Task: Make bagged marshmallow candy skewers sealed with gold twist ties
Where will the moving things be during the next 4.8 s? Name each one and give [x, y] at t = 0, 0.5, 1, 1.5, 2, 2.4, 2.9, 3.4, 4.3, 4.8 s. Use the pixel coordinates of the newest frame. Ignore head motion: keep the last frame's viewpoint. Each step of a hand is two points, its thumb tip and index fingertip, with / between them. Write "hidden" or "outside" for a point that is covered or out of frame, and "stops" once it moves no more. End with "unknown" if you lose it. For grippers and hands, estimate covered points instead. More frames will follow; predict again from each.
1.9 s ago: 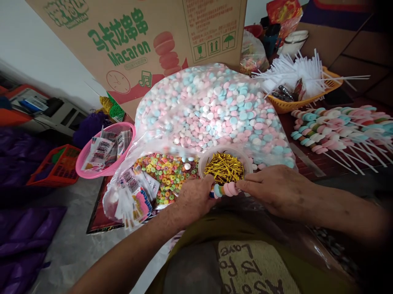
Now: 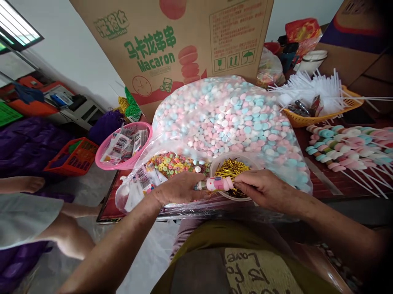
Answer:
pastel marshmallow skewer: [210, 185] [207, 184] [207, 185] [215, 199] [213, 198] [212, 215] [203, 213] [200, 211] [197, 207] [207, 198]
clear printed candy bag: [201, 185] [207, 184] [208, 185] [215, 199] [213, 200] [211, 217] [202, 215] [200, 212] [196, 208] [207, 199]
left hand: [211, 196]/[211, 187] [224, 199]/[224, 187] [219, 189]/[225, 182] [223, 186]/[220, 199] [218, 178]/[220, 180] [225, 194]/[225, 203] [224, 203]/[214, 210] [227, 194]/[235, 194] [204, 187]/[203, 190] [218, 176]/[217, 183]
right hand: [237, 184]/[244, 194] [240, 181]/[241, 187] [235, 182]/[238, 190] [228, 185]/[234, 194] [218, 182]/[222, 191] [218, 183]/[219, 192] [223, 197]/[213, 193] [236, 196]/[243, 203] [226, 176]/[227, 181] [232, 167]/[225, 170]

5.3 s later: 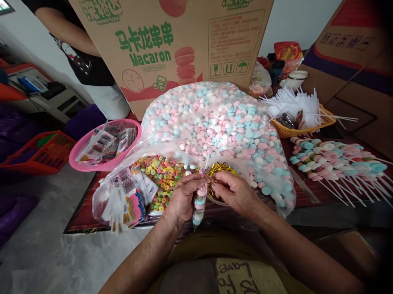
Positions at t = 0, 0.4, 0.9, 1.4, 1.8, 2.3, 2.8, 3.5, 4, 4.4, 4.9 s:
pastel marshmallow skewer: [200, 206] [198, 208] [201, 209] [197, 214] [202, 191] [147, 192] [166, 241] hidden hidden hidden hidden
clear printed candy bag: [199, 207] [197, 209] [200, 211] [197, 216] [202, 193] [145, 191] [165, 244] hidden hidden hidden hidden
gold twist tie: [210, 180] [206, 183] [209, 183] [204, 186] [196, 188] [185, 191] [173, 193] hidden hidden hidden hidden
clear printed candy bag: hidden hidden hidden hidden hidden hidden hidden hidden [117, 201] [113, 206] [210, 204]
left hand: [208, 182]/[206, 180] [208, 186]/[207, 192] [210, 184]/[208, 203] [205, 188]/[204, 192] [172, 173]/[185, 168] [104, 192]/[151, 202] [131, 186]/[161, 183] [254, 227]/[250, 241] [127, 196]/[124, 194] [117, 188]/[123, 185] [200, 197]/[186, 171]
right hand: [214, 185]/[213, 184] [213, 186]/[215, 195] [213, 187]/[215, 191] [206, 188]/[211, 199] [199, 185]/[204, 192] [177, 206]/[178, 212] [176, 194]/[181, 206] unknown

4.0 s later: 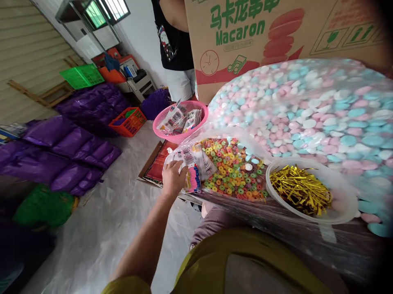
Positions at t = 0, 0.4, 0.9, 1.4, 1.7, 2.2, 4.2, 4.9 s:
clear printed candy bag: [184, 167] [182, 170] [294, 206] [326, 200] [324, 200] [297, 174] [316, 219] [299, 212]
left hand: [192, 166]/[189, 164] [188, 157]/[190, 157] [285, 193]/[273, 159] [322, 208]/[311, 204] [318, 199]/[310, 202] [292, 182]/[298, 181] [343, 252]/[344, 213] [305, 226]/[291, 203]

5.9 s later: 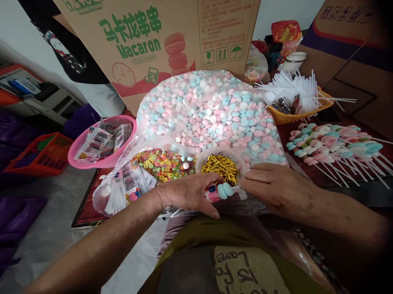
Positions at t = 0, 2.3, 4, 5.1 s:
clear printed candy bag: [211, 194] [201, 206] [191, 218] [189, 194]
pastel marshmallow skewer: [220, 192] [201, 206] [191, 217] [189, 192]
left hand: [219, 219]/[226, 185] [216, 194]/[215, 200] [210, 202]/[205, 209] [196, 177]/[196, 174]
right hand: [253, 184]/[245, 193] [225, 186]/[200, 178] [210, 199]/[198, 192] [213, 163]/[212, 168]

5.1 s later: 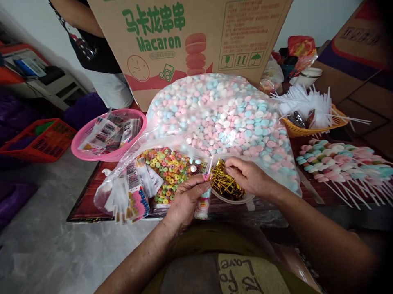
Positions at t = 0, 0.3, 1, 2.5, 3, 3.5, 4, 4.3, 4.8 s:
clear printed candy bag: [203, 201] [211, 196] [213, 201] [177, 168] [204, 155] hidden hidden hidden hidden
pastel marshmallow skewer: [203, 199] [211, 195] [214, 199] [176, 169] [204, 157] hidden hidden hidden hidden
gold twist tie: [223, 167] [222, 176] [218, 182] [179, 185] hidden hidden hidden hidden hidden
clear printed candy bag: hidden hidden hidden hidden hidden [127, 190] [132, 189] [209, 176] [221, 155]
left hand: [212, 184]/[211, 180] [215, 172]/[211, 171] [221, 185]/[225, 196] [176, 194]/[186, 187] [225, 190]/[225, 197] [144, 192]/[142, 187] [140, 191]/[143, 188] [194, 190]/[188, 171] [215, 153]/[213, 157]
right hand: [227, 170]/[225, 175] [232, 178]/[235, 186] [218, 185]/[228, 192] [180, 190]/[187, 197] [232, 198]/[231, 196] unknown

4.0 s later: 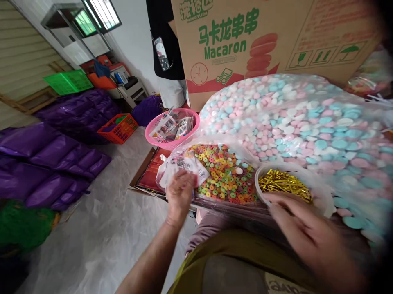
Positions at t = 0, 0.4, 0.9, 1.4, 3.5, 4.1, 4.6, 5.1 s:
clear printed candy bag: [186, 173] [265, 179] [282, 160] [306, 154] [300, 191] [301, 191] [306, 190] [307, 194]
pastel marshmallow skewer: hidden hidden hidden hidden outside [360, 197] outside outside
left hand: [192, 177]/[194, 175] [249, 187]/[247, 168] [274, 158]/[269, 162] [260, 161]/[263, 157] [285, 193]/[302, 191] [288, 192]/[301, 189] [292, 192]/[307, 189] [295, 188]/[307, 186]
right hand: [254, 207]/[248, 196] [266, 184]/[266, 192] [293, 166]/[301, 177] [350, 154]/[355, 168] outside outside outside unknown

